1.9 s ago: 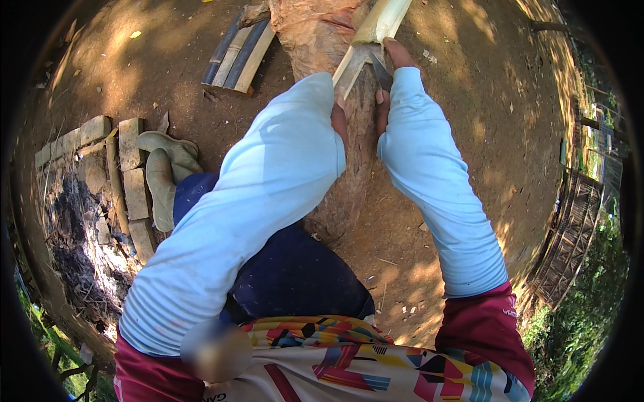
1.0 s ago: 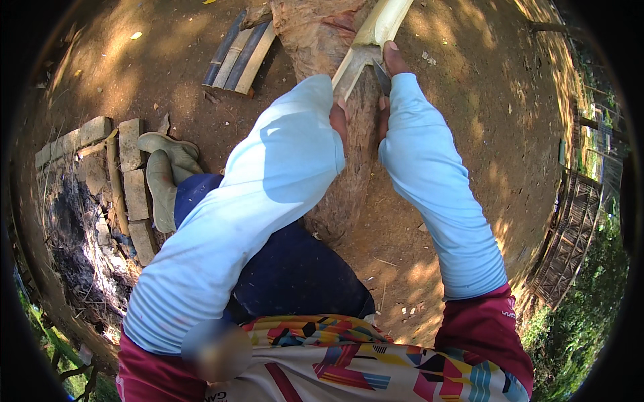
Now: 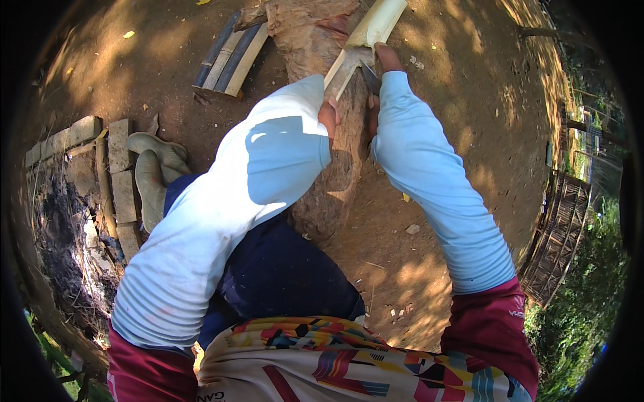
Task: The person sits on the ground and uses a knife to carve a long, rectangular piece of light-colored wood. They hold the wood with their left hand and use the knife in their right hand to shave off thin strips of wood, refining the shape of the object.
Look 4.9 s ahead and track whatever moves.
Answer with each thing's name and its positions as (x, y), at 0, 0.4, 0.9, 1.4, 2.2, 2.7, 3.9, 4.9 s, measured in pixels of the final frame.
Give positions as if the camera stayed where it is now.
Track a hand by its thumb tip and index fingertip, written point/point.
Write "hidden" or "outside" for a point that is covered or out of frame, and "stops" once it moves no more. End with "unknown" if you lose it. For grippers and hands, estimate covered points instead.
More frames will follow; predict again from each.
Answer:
black-handled knife: (372, 81) (371, 80) (369, 78) (366, 75) (364, 79) (364, 82) (376, 101) (351, 102)
left hand: (326, 112)/(317, 110) (328, 115)/(315, 111) (320, 104)/(321, 121) (324, 103)/(325, 124) stops
right hand: (384, 110)/(380, 59) (382, 106)/(379, 56) (378, 100)/(377, 53) (376, 93)/(368, 44) (373, 112)/(369, 53) (369, 92)/(364, 57) (376, 125)/(372, 103) (361, 123)/(365, 104)

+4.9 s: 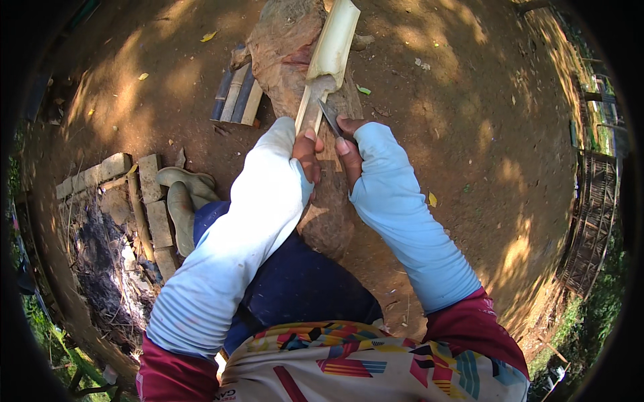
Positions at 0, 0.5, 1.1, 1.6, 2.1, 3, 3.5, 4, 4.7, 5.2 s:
carved pale bamboo scoop: (324, 75) (322, 76) (322, 75) (323, 76) (324, 75) (323, 88) (305, 100) (223, 106) (222, 117) (155, 143)
black-handled knife: (333, 124) (330, 116) (328, 119) (337, 116) (353, 110) (362, 87) (346, 126) (327, 172) (311, 163) (244, 150)
left hand: (308, 130)/(313, 151) (305, 134)/(311, 153) (306, 134)/(312, 152) (306, 130)/(312, 149) (305, 132)/(312, 149) (322, 156)/(334, 168) (306, 165)/(322, 175) (296, 185)/(277, 167) (289, 199)/(260, 188) (234, 196)/(208, 190)
right hand: (346, 141)/(346, 123) (343, 138)/(343, 120) (341, 137)/(342, 119) (346, 131)/(345, 117) (349, 122)/(365, 105) (326, 115)/(336, 112) (321, 134)/(325, 131) (330, 141)/(285, 125) (304, 169)/(306, 161) (376, 142)/(380, 135)

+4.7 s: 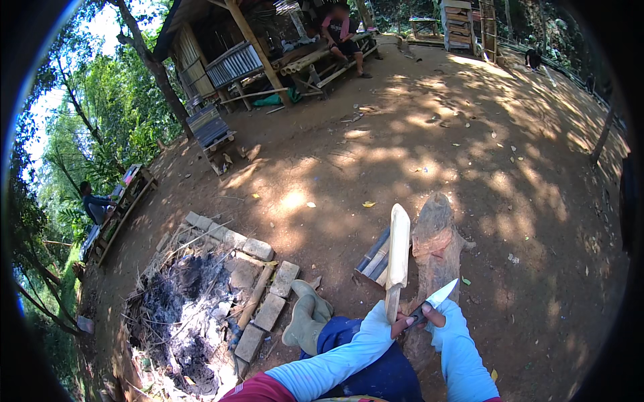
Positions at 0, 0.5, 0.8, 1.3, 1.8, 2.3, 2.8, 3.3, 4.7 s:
carved pale bamboo scoop: (396, 269) (360, 264) (355, 264) (368, 275) (353, 283) (360, 283) (387, 291) (404, 298) (401, 305)
black-handled knife: (428, 306) (402, 288) (399, 287) (410, 301) (498, 299) (477, 308) (464, 313) (426, 307) (422, 317)
left hand: (411, 319)/(397, 311) (388, 307)/(372, 300) (388, 304)/(372, 297) (397, 323)/(386, 317) (374, 323)/(362, 319) (375, 322)/(368, 318) (381, 328)/(386, 325) (391, 339)/(392, 342) (390, 345)/(395, 347)
right hand: (424, 307)/(424, 306) (461, 303)/(464, 300) (425, 333)/(427, 307) (396, 314)/(392, 303) (487, 303)/(489, 300) (480, 318)/(482, 314) (440, 320)/(450, 315) (397, 319)/(406, 316) (395, 330)/(397, 325)

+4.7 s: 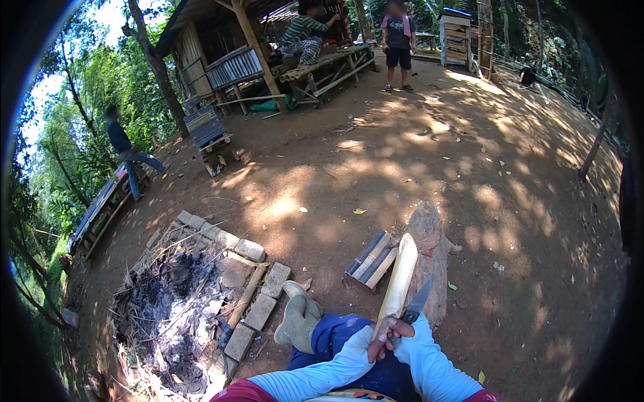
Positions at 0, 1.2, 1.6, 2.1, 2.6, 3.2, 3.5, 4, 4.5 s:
carved pale bamboo scoop: (394, 297) (389, 301) (386, 301) (386, 305) (390, 305) (387, 309) (384, 307) (383, 306) (379, 304)
left hand: (385, 335)/(389, 337) (381, 331)/(387, 339) (381, 332)/(387, 339) (379, 334)/(385, 343) (379, 334)/(386, 339) (379, 328)/(381, 324) (378, 328)/(386, 325) (377, 327)/(386, 322) (375, 326)/(382, 321)
right hand: (389, 320)/(391, 317) (386, 319)/(389, 316) (384, 320)/(390, 322) (381, 332)/(381, 327) (386, 325)/(391, 319) (384, 325)/(392, 325) (385, 326)/(389, 325) stops

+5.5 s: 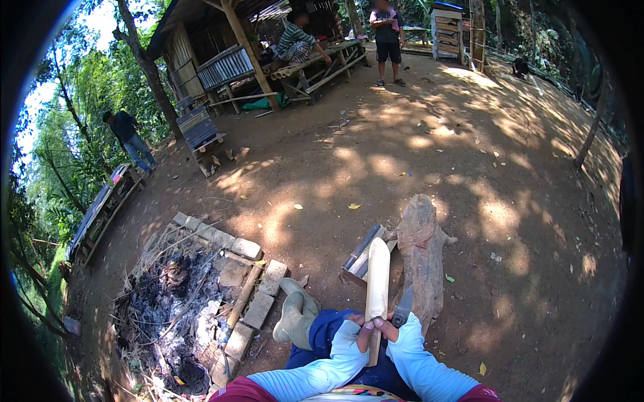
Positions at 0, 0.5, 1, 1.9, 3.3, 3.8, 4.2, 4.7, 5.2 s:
carved pale bamboo scoop: (376, 301) (364, 297) (311, 272) (336, 283) (354, 262) (392, 284) (390, 285) (383, 284) (382, 272)
black-handled knife: (402, 311) (395, 317) (376, 343) (378, 336) (393, 330) (420, 295) (416, 294) (399, 312) (405, 301)
left hand: (367, 323)/(373, 318) (359, 317)/(363, 315) (316, 286)/(325, 287) (354, 294)/(348, 292) (372, 316)/(377, 307) (374, 326)/(387, 339) (371, 327)/(387, 339) (364, 324)/(383, 322) (363, 297)/(377, 289)
right hand: (375, 321)/(382, 320) (367, 327)/(373, 328) (356, 357)/(363, 352) (358, 346)/(367, 343) (371, 336)/(375, 331) (393, 301)/(398, 302) (391, 302)/(396, 303) (374, 324)/(379, 322) (380, 314)/(387, 308)

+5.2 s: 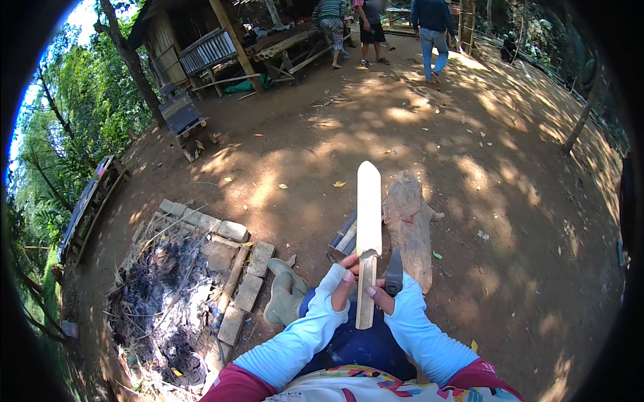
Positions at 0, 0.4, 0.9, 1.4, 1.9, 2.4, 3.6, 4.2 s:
carved pale bamboo scoop: (368, 246) (323, 240) (370, 283) (382, 305) (384, 311) (404, 301) (334, 287) (333, 292)
black-handled knife: (393, 275) (375, 308) (420, 263) (425, 269) (432, 259) (463, 246) (416, 303) (406, 313)
left hand: (350, 272)/(364, 263) (330, 252)/(341, 252) (366, 305)/(370, 307) (375, 330)/(372, 326) (375, 338)/(376, 337) (363, 342)/(364, 344) (260, 258)/(271, 257) (270, 264)/(279, 261)
right hand: (368, 290)/(376, 283) (353, 321)/(363, 315) (410, 269)/(400, 259) (397, 278)/(405, 268) (394, 280)/(404, 267) (425, 262)/(438, 248) (396, 315)/(405, 310) (385, 333)/(387, 317)

